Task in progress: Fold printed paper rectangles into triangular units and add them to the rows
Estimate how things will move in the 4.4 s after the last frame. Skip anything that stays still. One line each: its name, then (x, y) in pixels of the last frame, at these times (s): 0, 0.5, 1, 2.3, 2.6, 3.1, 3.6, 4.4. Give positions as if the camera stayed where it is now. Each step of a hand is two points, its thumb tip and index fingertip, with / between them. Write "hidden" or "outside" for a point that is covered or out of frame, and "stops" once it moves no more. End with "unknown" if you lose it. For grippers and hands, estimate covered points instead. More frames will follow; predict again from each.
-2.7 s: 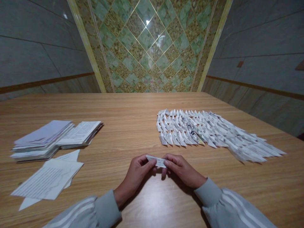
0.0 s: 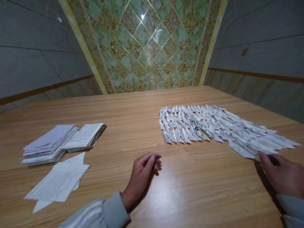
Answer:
printed paper rectangle: (85, 136) (85, 136) (90, 132) (162, 172) (169, 181) (165, 170) stops
left hand: (157, 156)/(160, 158) (123, 127)/(124, 122) (91, 135)/(90, 131) (167, 192)/(163, 191) (158, 207)/(166, 184) (159, 184)/(159, 187) (155, 177)/(162, 170) (157, 180)/(163, 174)

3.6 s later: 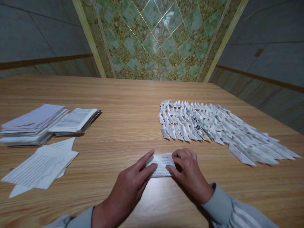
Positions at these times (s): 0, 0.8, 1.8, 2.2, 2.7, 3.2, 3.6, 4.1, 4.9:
printed paper rectangle: (161, 165) (161, 165) (158, 166) (158, 164) (157, 167) (158, 158) (157, 171) (158, 162) (158, 161)
left hand: (149, 173)/(157, 166) (150, 176)/(158, 170) (147, 203)/(159, 179) (147, 203)/(160, 179) (141, 193)/(148, 185) (152, 171)/(153, 174) (149, 174)/(156, 172) (150, 165)/(149, 166) (149, 162)/(154, 148)
right hand: (168, 166)/(171, 170) (169, 165)/(174, 168) (172, 160)/(176, 164) (164, 206)/(157, 177) (170, 186)/(167, 179) (157, 171)/(161, 174) (167, 167)/(162, 172) (164, 166)/(164, 169) (163, 163)/(168, 165)

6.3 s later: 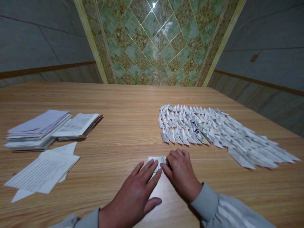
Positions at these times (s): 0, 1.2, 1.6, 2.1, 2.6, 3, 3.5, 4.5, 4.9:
printed paper rectangle: (158, 163) (157, 165) (159, 163) (164, 166) (154, 168) (157, 169) (154, 166) stops
left hand: (156, 199)/(163, 171) (145, 200)/(153, 174) (147, 178)/(154, 171) (159, 164)/(173, 151) (151, 182)/(152, 190) (154, 183)/(155, 192) (150, 176)/(146, 179) (149, 172)/(144, 174) (148, 171)/(143, 173)
right hand: (163, 164)/(166, 166) (166, 191)/(163, 174) (173, 158)/(172, 165) (179, 157)/(169, 152) (166, 174)/(163, 178) (167, 177)/(158, 180) (161, 178)/(160, 178) (157, 172)/(160, 173) (158, 172)/(159, 171)

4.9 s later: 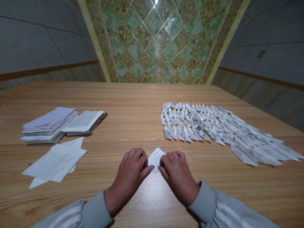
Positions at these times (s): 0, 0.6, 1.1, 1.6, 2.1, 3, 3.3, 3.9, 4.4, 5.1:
printed paper rectangle: (156, 160) (157, 157) (158, 160) (159, 161) (160, 165) (159, 164) (158, 164) (158, 164) (160, 164) (161, 164)
left hand: (150, 165)/(146, 167) (154, 168)/(154, 171) (153, 168)/(153, 169) (154, 172)/(159, 169) (159, 182)/(164, 178) (155, 184)/(165, 177) (155, 186)/(165, 176) (156, 186)/(166, 178) (157, 185)/(167, 178) (158, 186)/(168, 179)
right hand: (160, 167)/(161, 166) (159, 166)/(161, 166) (162, 166)/(163, 171) (164, 167)/(164, 170) (170, 174)/(168, 175) (163, 167)/(166, 164) (162, 167)/(165, 163) (162, 167)/(166, 163) (172, 159)/(171, 160) (174, 176)/(168, 166)

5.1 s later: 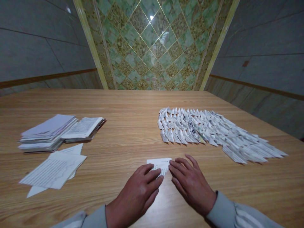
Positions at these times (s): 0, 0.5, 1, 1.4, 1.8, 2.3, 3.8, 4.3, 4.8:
printed paper rectangle: (161, 167) (157, 166) (160, 165) (160, 166) (163, 176) (159, 168) (159, 168) (159, 168) (162, 173)
left hand: (158, 188)/(167, 181) (158, 188)/(167, 181) (157, 188)/(167, 180) (158, 189)/(166, 181) (161, 191)/(160, 194) (154, 172)/(154, 166) (162, 192)/(167, 179) (162, 191)/(166, 180) (157, 172)/(161, 166)
right hand: (173, 178)/(167, 168) (165, 177)/(157, 167) (165, 176)/(162, 175) (173, 164)/(171, 167) (170, 167)/(165, 166) (164, 178)/(161, 164) (167, 169)/(166, 166) (168, 170)/(166, 166) (167, 167)/(165, 168)

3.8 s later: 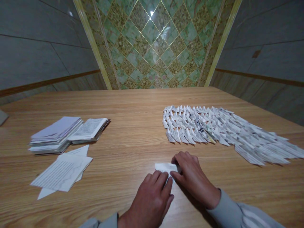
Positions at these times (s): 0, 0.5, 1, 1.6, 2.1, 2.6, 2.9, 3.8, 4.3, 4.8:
printed paper rectangle: (166, 169) (165, 170) (169, 175) (168, 174) (167, 173) (167, 173) (169, 173) (167, 175) stops
left hand: (170, 195)/(174, 181) (170, 195)/(174, 182) (163, 174)/(167, 168) (162, 170)/(163, 171) (164, 177)/(166, 172) (153, 176)/(158, 173) (161, 167)/(163, 164) (162, 170)/(166, 166) (162, 181)/(160, 187) (159, 178)/(158, 183)
right hand: (174, 171)/(173, 168) (175, 172)/(172, 168) (174, 169)/(171, 169) (172, 171)/(174, 175) (172, 183)/(166, 176) (177, 182)/(175, 179) (173, 176)/(176, 181) (170, 167)/(171, 169) (169, 174)/(172, 180) (173, 180)/(178, 185)

